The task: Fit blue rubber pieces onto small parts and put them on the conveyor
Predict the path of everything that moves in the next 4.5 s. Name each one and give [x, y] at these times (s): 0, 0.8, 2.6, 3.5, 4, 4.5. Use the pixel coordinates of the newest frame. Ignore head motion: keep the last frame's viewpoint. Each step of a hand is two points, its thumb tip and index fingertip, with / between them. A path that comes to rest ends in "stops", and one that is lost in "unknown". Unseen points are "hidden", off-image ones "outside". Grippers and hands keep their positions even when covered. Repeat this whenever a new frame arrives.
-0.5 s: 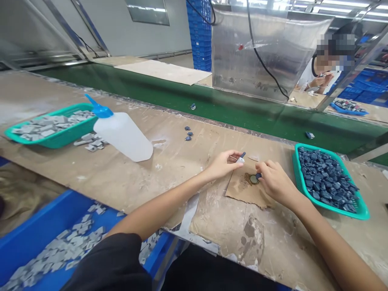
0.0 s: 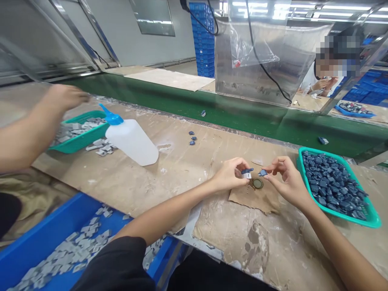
small grey and blue part: [247, 173] [250, 177] [262, 137] stops
blue rubber piece: [263, 173] [258, 176] [265, 138] stops
small grey and blue part: hidden hidden hidden [233, 156] [244, 169] [245, 173]
left hand: [249, 181]/[249, 172] [254, 183]/[253, 176] [240, 129]/[241, 126] [236, 159]/[240, 151] [248, 176]/[246, 166] [248, 180]/[248, 170]

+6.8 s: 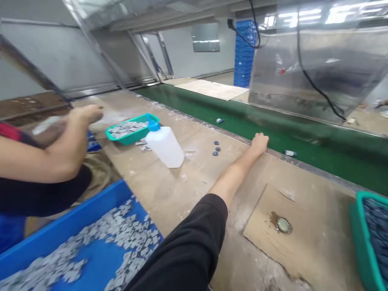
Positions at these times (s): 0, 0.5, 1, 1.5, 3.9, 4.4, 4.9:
small grey and blue part: hidden [253, 170] [267, 197] [269, 201] [308, 164] stops
blue rubber piece: hidden hidden hidden [281, 219] [318, 163] stops
small grey and blue part: [219, 120] [219, 120] [219, 120] [219, 120] hidden [289, 161] [261, 187]
blue rubber piece: hidden hidden hidden hidden hidden [368, 217] [283, 224]
left hand: [265, 142]/[267, 141] [260, 169]/[265, 162] [274, 207]/[278, 194] [270, 207]/[275, 198] [275, 142]/[275, 139] [287, 157]/[294, 157] [269, 196]/[272, 182]

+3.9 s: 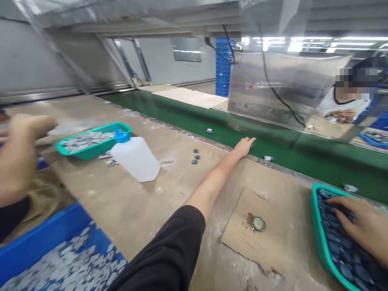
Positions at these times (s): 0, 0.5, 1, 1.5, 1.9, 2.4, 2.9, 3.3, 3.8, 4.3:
small grey and blue part: hidden [262, 167] [237, 192] [244, 203] [251, 229] [253, 233] [265, 242] [281, 199] [261, 170] [246, 149]
blue rubber piece: hidden [314, 209] [258, 227] [262, 220] [261, 223] [258, 228] [273, 236] [287, 199] [265, 171] [249, 150]
small grey and blue part: [209, 130] [209, 130] [209, 130] [209, 130] [209, 130] [209, 130] [209, 130] [209, 130] [209, 130] [258, 169]
left hand: [253, 149]/[253, 146] [260, 163]/[266, 163] [245, 201]/[248, 187] [250, 214]/[256, 200] [259, 238]/[264, 233] [263, 232]/[265, 241] [272, 248]/[267, 262] [277, 198]/[271, 204] [261, 153]/[264, 145] [265, 177]/[264, 173]
right hand: [335, 210]/[329, 207] [317, 210]/[314, 202] [268, 230]/[259, 226] [271, 223]/[269, 218] [269, 230]/[279, 221] [263, 235]/[272, 224] [260, 238]/[270, 233] [293, 218]/[297, 192] [336, 212]/[324, 202] [319, 220]/[319, 212]

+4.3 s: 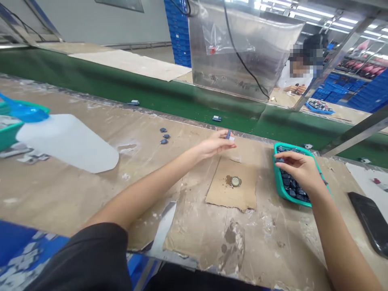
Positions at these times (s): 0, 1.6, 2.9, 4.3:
small grey and blue part: [230, 137] [216, 172] [218, 126] [218, 126]
blue rubber piece: [279, 160] [232, 172] [221, 127] [221, 127]
small grey and blue part: [135, 103] [135, 103] [183, 114] [218, 174]
left hand: [235, 142]/[235, 140] [226, 179]/[224, 173] [190, 115]/[189, 111] [225, 174]/[226, 182]
right hand: [275, 164]/[275, 160] [229, 174]/[240, 166] [274, 155]/[272, 154] [226, 172]/[240, 167]

